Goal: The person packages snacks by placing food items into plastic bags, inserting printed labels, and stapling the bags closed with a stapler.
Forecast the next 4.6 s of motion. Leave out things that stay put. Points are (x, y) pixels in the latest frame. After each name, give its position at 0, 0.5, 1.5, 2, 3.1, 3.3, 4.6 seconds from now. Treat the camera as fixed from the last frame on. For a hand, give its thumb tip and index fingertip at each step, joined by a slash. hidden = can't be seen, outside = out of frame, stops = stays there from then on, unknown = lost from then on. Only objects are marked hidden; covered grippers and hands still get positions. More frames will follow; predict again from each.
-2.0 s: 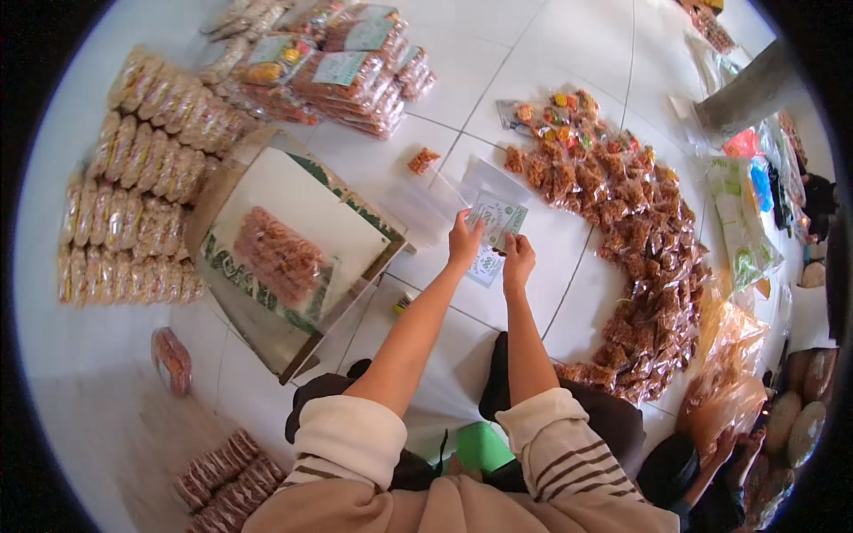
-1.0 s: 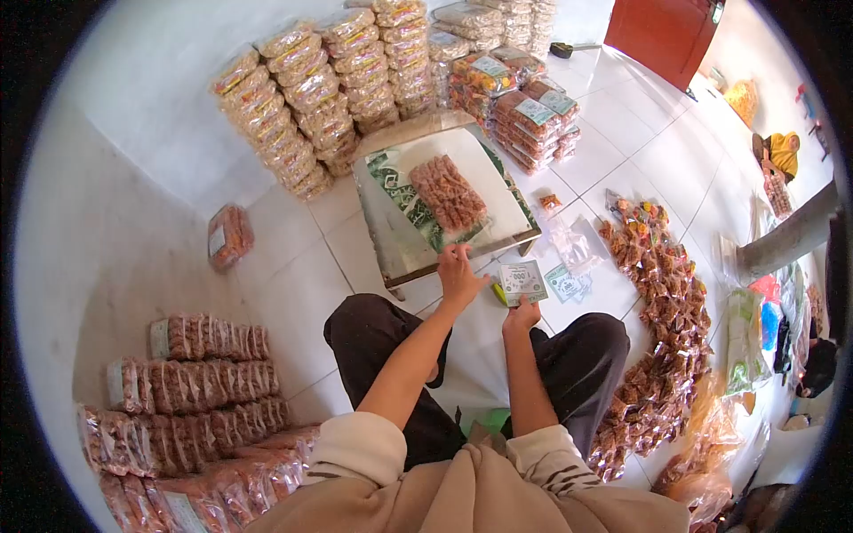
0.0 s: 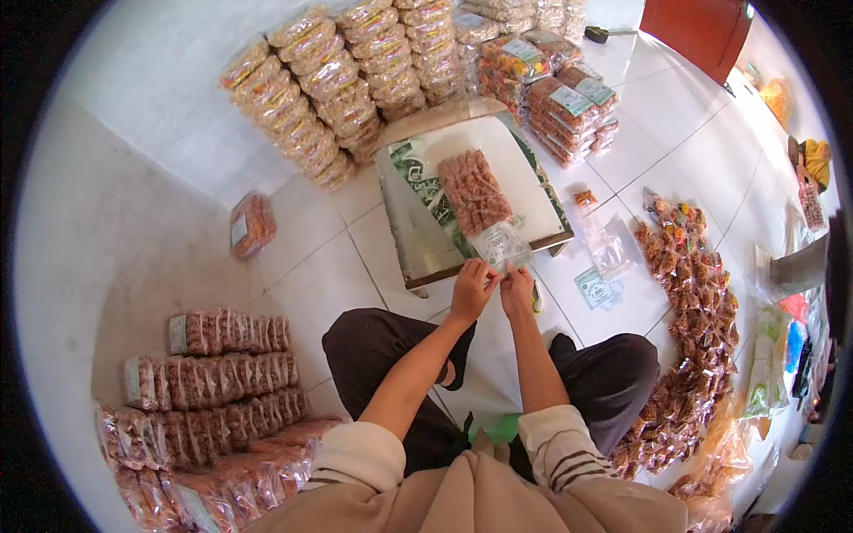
green and white printed label: (501, 247) (497, 245) (493, 232) (488, 221) (484, 209) (483, 207) (477, 188)
left hand: (500, 276)/(491, 273) (478, 237)/(467, 225) (467, 214)/(461, 201) (484, 207)/(462, 183) (468, 198)/(463, 184) (467, 178)/(465, 160) (478, 189)/(476, 168)
right hand: (510, 262)/(511, 257) (505, 263)/(508, 254) (502, 280)/(501, 252) (498, 246)/(486, 217) (481, 237)/(478, 202) (478, 239)/(476, 202) (477, 231)/(474, 197)

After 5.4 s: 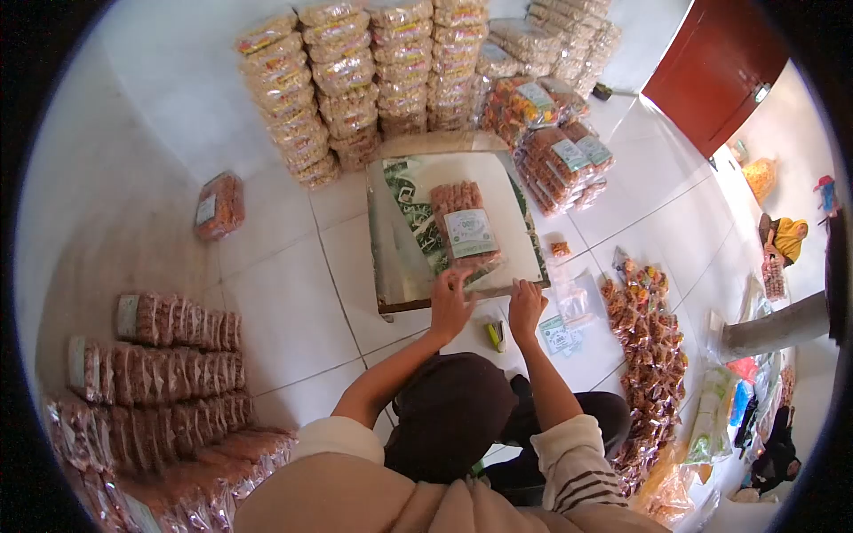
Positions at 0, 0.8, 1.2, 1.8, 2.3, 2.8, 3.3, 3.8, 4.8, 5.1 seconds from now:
clear plastic bag of brown snacks: (465, 228) (491, 266) (499, 265) (493, 254) (503, 245) (502, 244) (504, 243) (499, 249) (513, 250) (508, 248)
left hand: (477, 298)/(465, 271) (479, 205)/(463, 170) (508, 248)/(500, 219) (500, 211)/(500, 213) (496, 182)/(502, 187) (488, 178)/(496, 184) (505, 233)/(493, 185) (498, 243)/(493, 199) (501, 228)/(506, 194) (503, 227)/(504, 205)
right hand: (516, 284)/(515, 284) (549, 197)/(552, 209) (555, 238)/(553, 221) (513, 226)/(511, 215) (552, 195)/(552, 192) (580, 211)/(583, 191) (586, 205)/(584, 199) (574, 201)/(574, 194) (526, 239)/(553, 213) (524, 230)/(547, 211)

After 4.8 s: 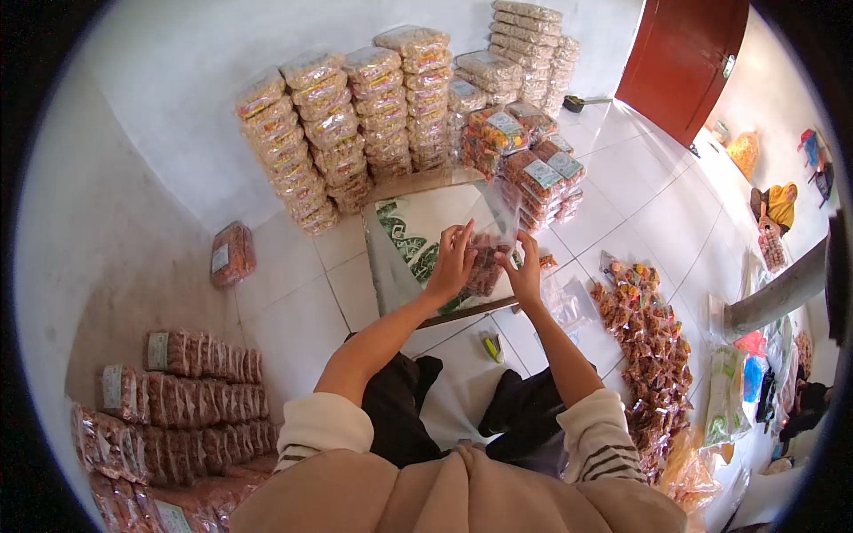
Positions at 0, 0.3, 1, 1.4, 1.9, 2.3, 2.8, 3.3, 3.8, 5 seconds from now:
left hand: (473, 250)/(472, 221) (474, 249)/(472, 231) (486, 238)/(479, 227) (494, 226)/(491, 219) (496, 220)/(489, 215) (497, 220)/(491, 214) (497, 213)/(485, 204) (498, 208)/(485, 200) (500, 205)/(482, 191) (489, 225)/(486, 218)
right hand: (496, 256)/(516, 230) (494, 249)/(511, 229) (497, 234)/(501, 228) (500, 229)/(502, 222) (496, 248)/(504, 241) (499, 245)/(501, 238) (500, 241)/(500, 238) (505, 244)/(509, 236) (497, 226)/(494, 225) (496, 221)/(501, 206)

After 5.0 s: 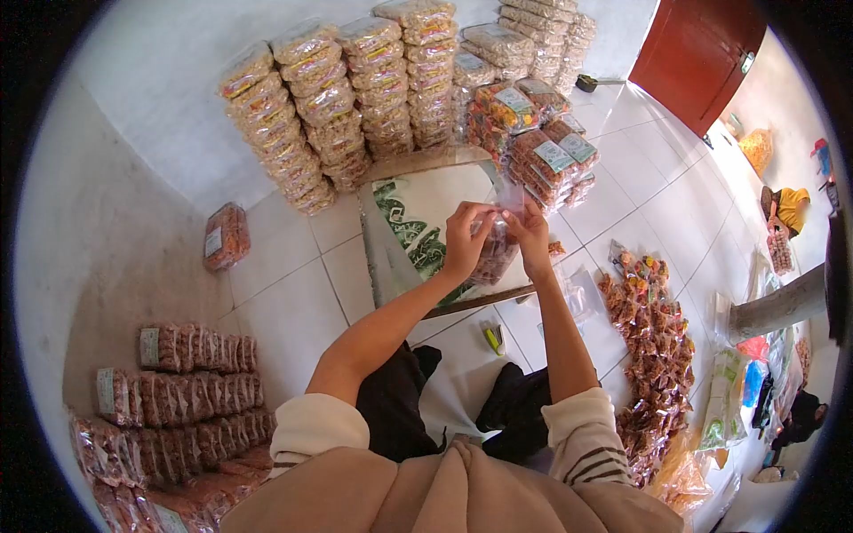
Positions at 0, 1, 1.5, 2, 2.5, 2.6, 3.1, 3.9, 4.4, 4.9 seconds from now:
clear plastic bag of brown snacks: (494, 251) (489, 250) (489, 251) (484, 253) (487, 255) (487, 255) (488, 255) (470, 259) stops
left hand: (495, 217)/(492, 209) (503, 217)/(496, 206) (505, 211)/(501, 208) (497, 198)/(484, 204) (490, 195)/(474, 188) (487, 195)/(473, 190) (488, 195)/(482, 191) (482, 198)/(471, 183) (485, 220)/(481, 199) (478, 217)/(474, 204)
right hand: (504, 212)/(509, 195) (503, 200)/(504, 200) (515, 221)/(514, 215) (512, 205)/(507, 219) (493, 209)/(497, 213) (490, 211)/(495, 213) (486, 216)/(483, 220) (480, 232)/(485, 225) (481, 230)/(487, 225) (489, 224)/(493, 224)

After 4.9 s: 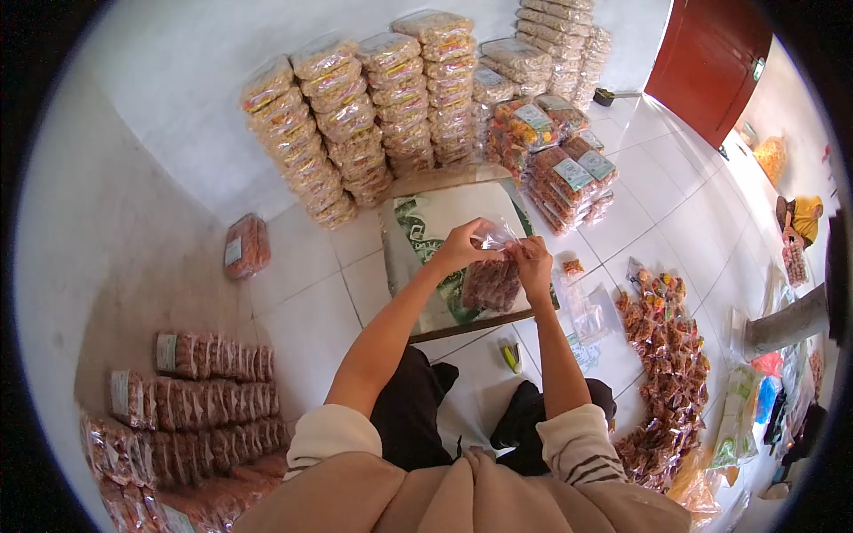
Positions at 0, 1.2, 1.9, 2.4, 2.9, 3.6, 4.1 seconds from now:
clear plastic bag of brown snacks: (490, 278) (498, 266) (497, 268) (498, 269) (500, 267) (494, 271) (501, 252)
left hand: (498, 239)/(494, 226) (494, 223)/(489, 221) (490, 219)/(484, 212) (495, 250)/(490, 221) (501, 243)/(495, 211) (499, 234)/(493, 210) (497, 222)/(488, 214)
right hand: (509, 246)/(513, 245) (505, 242)/(511, 235) (501, 241)/(509, 236) (507, 236)/(510, 232) (510, 230)/(510, 233) (508, 221)/(513, 219) (513, 231)/(519, 223)

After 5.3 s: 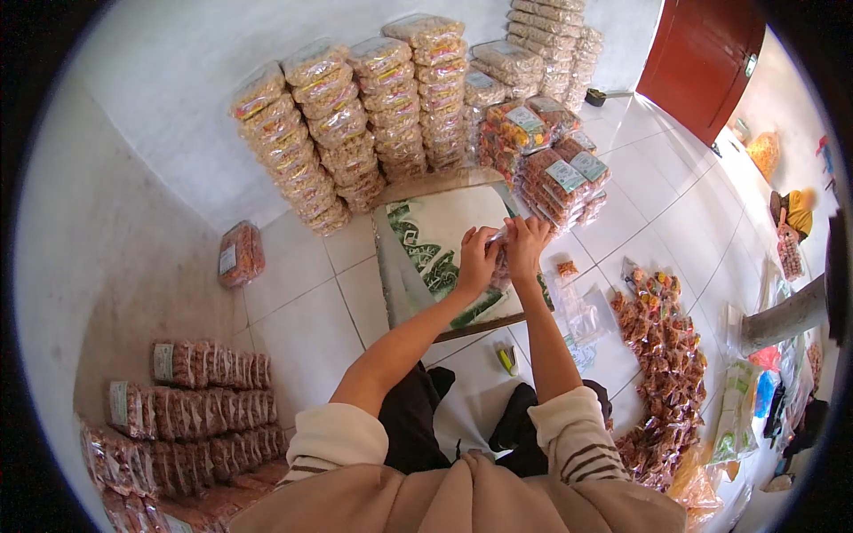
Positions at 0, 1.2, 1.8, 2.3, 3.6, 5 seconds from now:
clear plastic bag of brown snacks: (498, 264) (498, 268) (499, 270) (509, 278) (505, 284) (497, 293)
left hand: (497, 240)/(496, 233) (497, 240)/(494, 234) (503, 245)/(496, 236) (513, 258)/(510, 243) (507, 263)/(509, 254) (504, 276)/(487, 275)
right hand: (509, 220)/(513, 224) (511, 245)/(508, 236) (513, 241)/(513, 240) (513, 243)/(513, 252) (524, 270)/(524, 260) (516, 292)/(514, 276)

